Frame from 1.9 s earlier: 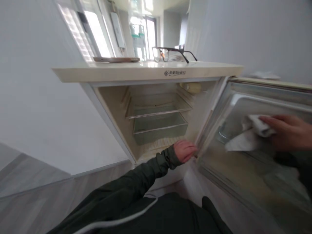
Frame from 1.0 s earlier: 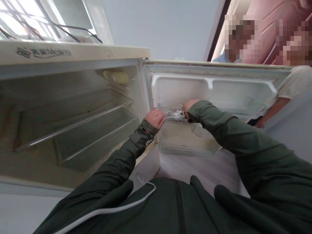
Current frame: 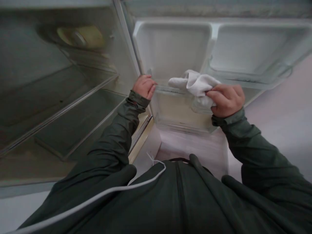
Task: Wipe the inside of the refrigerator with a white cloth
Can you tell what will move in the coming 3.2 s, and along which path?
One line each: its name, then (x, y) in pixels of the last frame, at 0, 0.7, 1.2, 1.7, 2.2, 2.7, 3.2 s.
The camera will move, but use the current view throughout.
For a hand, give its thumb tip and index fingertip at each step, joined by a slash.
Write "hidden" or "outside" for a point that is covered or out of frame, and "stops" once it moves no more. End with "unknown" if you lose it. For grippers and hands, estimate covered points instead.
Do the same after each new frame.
white cloth: (197, 84) (220, 80) (237, 77) (222, 87) (208, 97) (237, 102) (203, 120)
large refrigerator door with clear shelves: (210, 65) (207, 67) (204, 70) (200, 69) (204, 71) (203, 72) (206, 70)
left hand: (155, 86)/(155, 84) (160, 84)/(157, 84) (160, 84)/(157, 85) (159, 84)/(156, 85) (159, 85)/(157, 85) (160, 86)/(156, 87) (160, 91)/(159, 82)

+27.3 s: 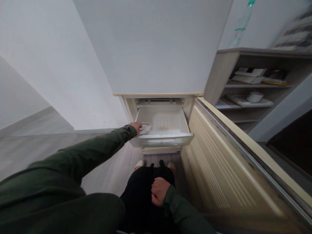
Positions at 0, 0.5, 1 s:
white cloth: (145, 129) (159, 152) (168, 149)
left hand: (140, 130)/(141, 129) (157, 150)/(159, 150) (164, 149)/(164, 149)

